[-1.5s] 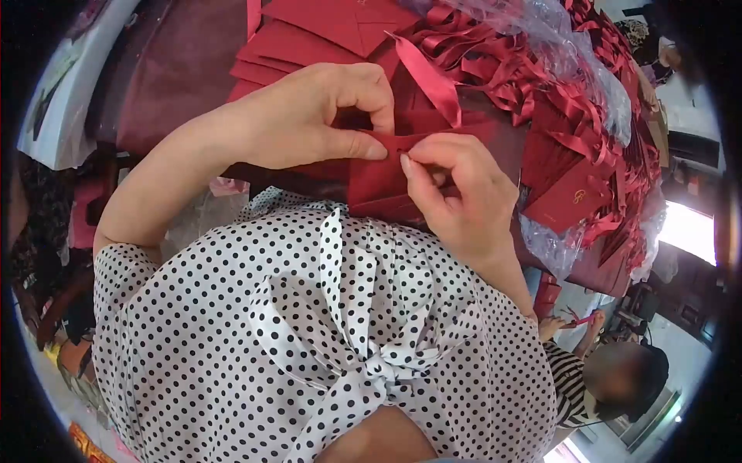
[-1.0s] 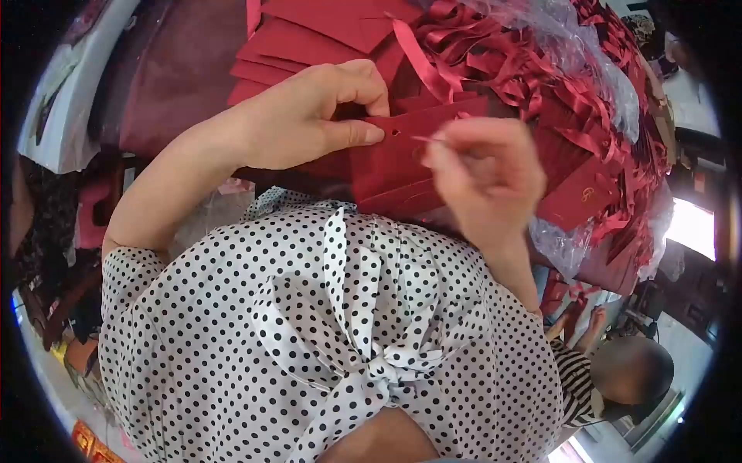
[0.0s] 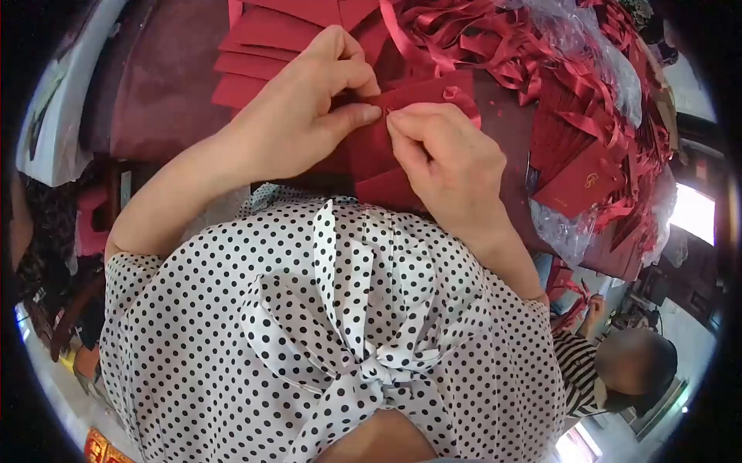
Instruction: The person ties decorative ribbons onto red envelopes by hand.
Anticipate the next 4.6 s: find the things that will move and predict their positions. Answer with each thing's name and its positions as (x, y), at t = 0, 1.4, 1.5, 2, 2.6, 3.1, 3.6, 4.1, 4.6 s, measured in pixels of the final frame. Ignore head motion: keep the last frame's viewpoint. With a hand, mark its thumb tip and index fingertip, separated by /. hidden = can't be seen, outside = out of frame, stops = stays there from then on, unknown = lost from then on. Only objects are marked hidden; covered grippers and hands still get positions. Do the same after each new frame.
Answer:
red paper gift bag with gold logo: (408, 141) (424, 184) (424, 186) (527, 171) (442, 102) (368, 73) (357, 89) (389, 114) (359, 99)
red satin ribbon: (406, 46) (410, 113) (414, 118) (499, 74) hidden hidden hidden hidden hidden
red satin ribbon: hidden hidden hidden hidden hidden (448, 59) (482, 104) (491, 128) (417, 31)
left hand: (366, 117)/(361, 104) (366, 78)/(360, 67) (352, 49)/(343, 35) (406, 20)/(398, 53) (441, 83)/(434, 37) (371, 0)/outside (368, 29)/(356, 18) (373, 24)/(369, 23) (368, 24)/(364, 30)
right hand: (397, 130)/(397, 120) (458, 181)/(462, 175) (464, 188)/(466, 181) (555, 235)/(558, 210) (542, 97)/(494, 54) (457, 70)/(462, 49) (514, 147)/(519, 140) (480, 145)/(479, 136) (421, 54)/(422, 43)

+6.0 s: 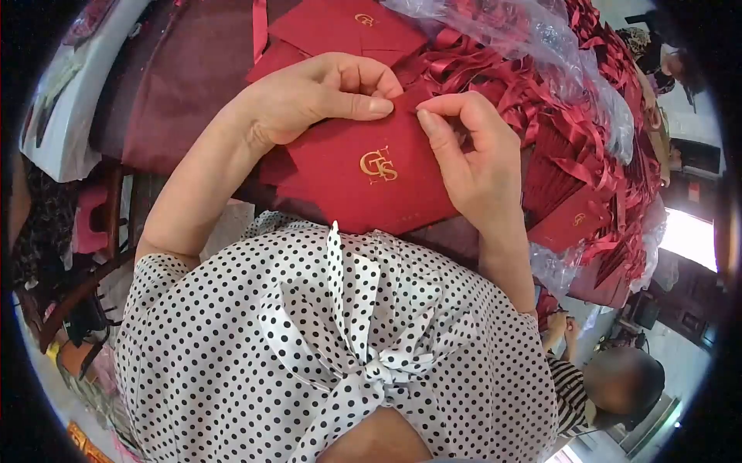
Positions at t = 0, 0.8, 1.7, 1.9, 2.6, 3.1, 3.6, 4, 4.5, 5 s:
red paper gift bag with gold logo: (373, 168) (374, 170) (372, 185) (378, 184) (392, 187) (390, 180) (412, 191) (401, 187) (396, 181) (409, 153)
red satin ribbon: (423, 106) (415, 118) (385, 123) (401, 124) (417, 114) (513, 204) (440, 149) (416, 166) (427, 152) (457, 139)
left hand: (386, 121)/(392, 104) (391, 114)/(389, 107) (377, 116)/(379, 116) (386, 121)/(396, 117) (341, 69)/(361, 47) (358, 148)/(343, 128) (413, 158)/(377, 158) (399, 140)/(370, 157) (391, 145)/(366, 142) (373, 150)/(363, 153)
right hand: (426, 114)/(427, 107) (420, 127)/(427, 121) (398, 131)/(405, 91) (405, 137)/(411, 102) (447, 151)/(456, 140) (555, 281)/(558, 275) (467, 185)/(459, 165) (420, 170)/(423, 164) (393, 178)/(407, 175) (393, 178)/(404, 172)

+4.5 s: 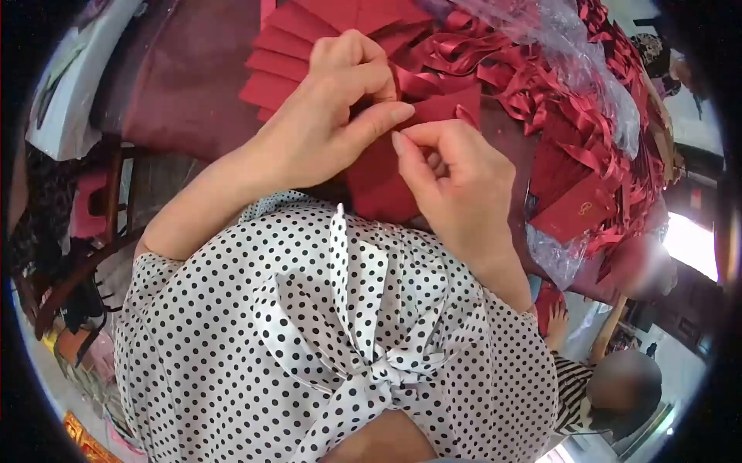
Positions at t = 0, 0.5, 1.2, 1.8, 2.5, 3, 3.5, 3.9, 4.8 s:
red paper gift bag with gold logo: (406, 156) (418, 128) (413, 185) (239, 42) (172, 3) stops
red paper gift bag with folded base: (354, 9) (354, 9) (354, 9) (354, 9) (354, 9) (354, 9) (354, 9) (355, 30) (352, 141)
red satin ribbon: (446, 113) (461, 106) (435, 107) hidden hidden hidden outside stops
red satin ribbon: (268, 12) (268, 12) (268, 12) (268, 12) (268, 12) outside (405, 155) (488, 239) (414, 119)
left hand: (405, 113)/(379, 109) (387, 116)/(376, 119) (372, 176)/(379, 164) (321, 75)/(289, 55) outside unknown
right hand: (405, 146)/(421, 144) (405, 147)/(417, 142) (401, 184)/(419, 162) (371, 164)/(400, 58) (472, 69)/(469, 65) (436, 89)/(436, 69) (541, 210)/(542, 196) (588, 213)/(587, 205) (404, 126)/(403, 112)

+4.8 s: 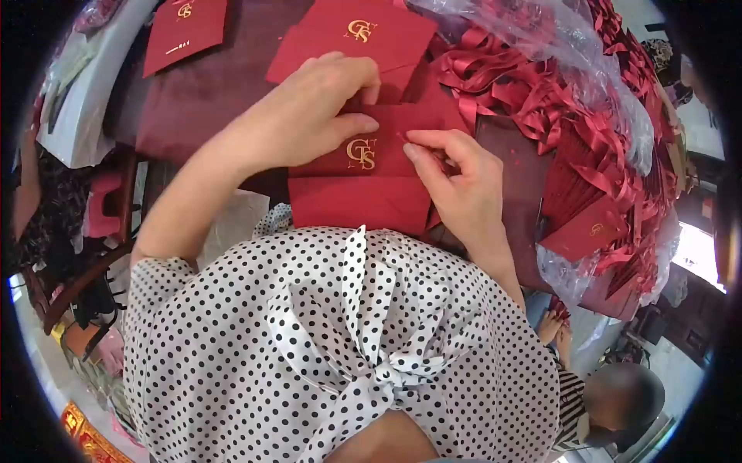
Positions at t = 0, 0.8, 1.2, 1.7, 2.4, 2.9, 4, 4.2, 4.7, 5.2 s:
red paper gift bag with folded base: (362, 168) (359, 189) (379, 203) (402, 191) (380, 186) (394, 161) (393, 176) (406, 191) (384, 178) (388, 200)
red satin ribbon: (423, 145) hidden hidden hidden (421, 138) (449, 111) (438, 132) (471, 200) (435, 188) (432, 147)
left hand: (360, 119)/(360, 93) (397, 131)/(393, 124) (387, 127)/(404, 118) (381, 157)/(402, 143) (350, 162)/(355, 126) (353, 114)/(325, 106) (362, 115)/(345, 125) (370, 134)/(351, 126) (369, 137)/(344, 124) (400, 137)/(386, 112)
right hand: (412, 154)/(411, 140) (433, 154)/(435, 146) (423, 161)/(435, 147) (412, 181)/(426, 164) (443, 170)/(453, 145) (606, 215)/(600, 203) (513, 147)/(484, 116) (490, 173)/(495, 149) (444, 289)/(440, 266) (427, 151)/(450, 146)

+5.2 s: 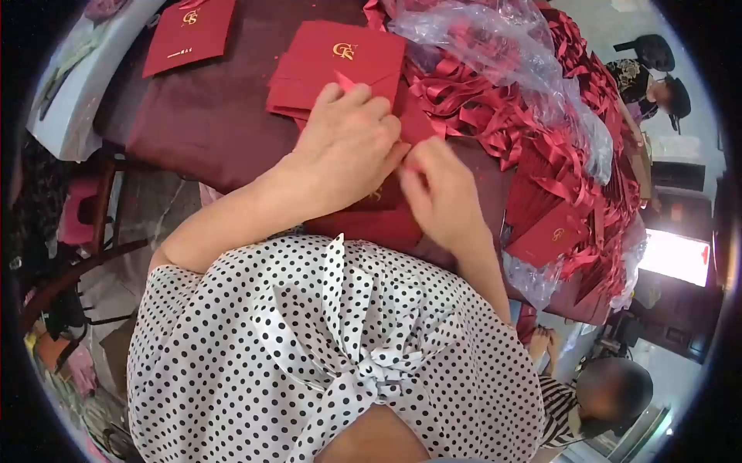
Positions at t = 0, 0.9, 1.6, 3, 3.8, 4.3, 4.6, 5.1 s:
red paper gift bag with folded base: (371, 203) (375, 208) (370, 224) (333, 203) (345, 198) (348, 202) (350, 198) (348, 190)
red satin ribbon: (408, 156) (411, 180) (436, 215) (412, 191) (412, 186) (414, 206) (415, 187) (409, 178)
left hand: (382, 147)/(370, 126) (376, 159)/(370, 148) (361, 173)/(378, 160) (379, 151)/(371, 158) (365, 161)/(367, 155) (357, 170)/(364, 166) (369, 164)/(369, 157) (363, 148)/(358, 143)
right hand: (404, 161)/(424, 156) (395, 171)/(404, 171) (396, 194)/(408, 191) (379, 174)/(395, 170) (387, 177)/(401, 177) (381, 188)/(388, 181) (385, 178)/(396, 170) (382, 169)/(391, 161)

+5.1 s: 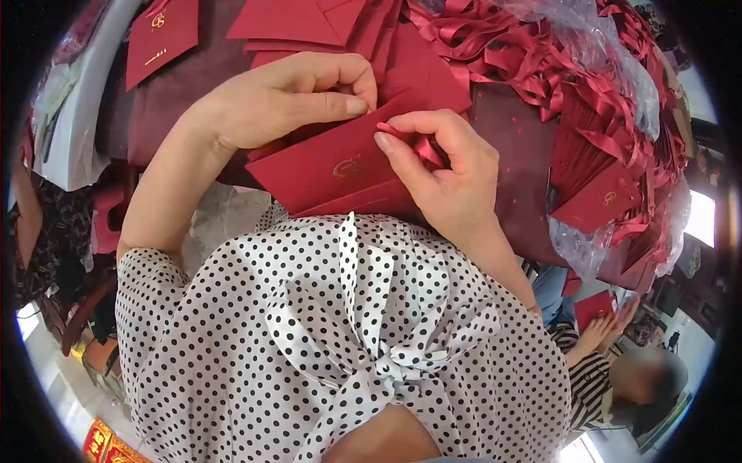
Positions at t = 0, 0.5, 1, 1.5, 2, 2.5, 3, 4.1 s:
red paper gift bag with folded base: (344, 170) (349, 178) (348, 171) (351, 172) (354, 172) (352, 167) (354, 198) (354, 198)
red satin ribbon: (423, 147) (431, 166) (432, 162) (430, 157) (435, 157) (469, 185) (500, 114) hidden
left hand: (360, 115)/(354, 109) (371, 148)/(362, 133) (363, 129)/(365, 118) (364, 130)/(367, 123) (385, 129)/(380, 122) (376, 96)/(366, 92) (374, 98)/(352, 93) unknown
right hand: (387, 138)/(398, 127) (385, 150)/(402, 145) (390, 141)/(403, 135) (396, 144)/(408, 137) (403, 144)/(416, 138) (413, 166)/(430, 161) (465, 70)/(462, 64) unknown

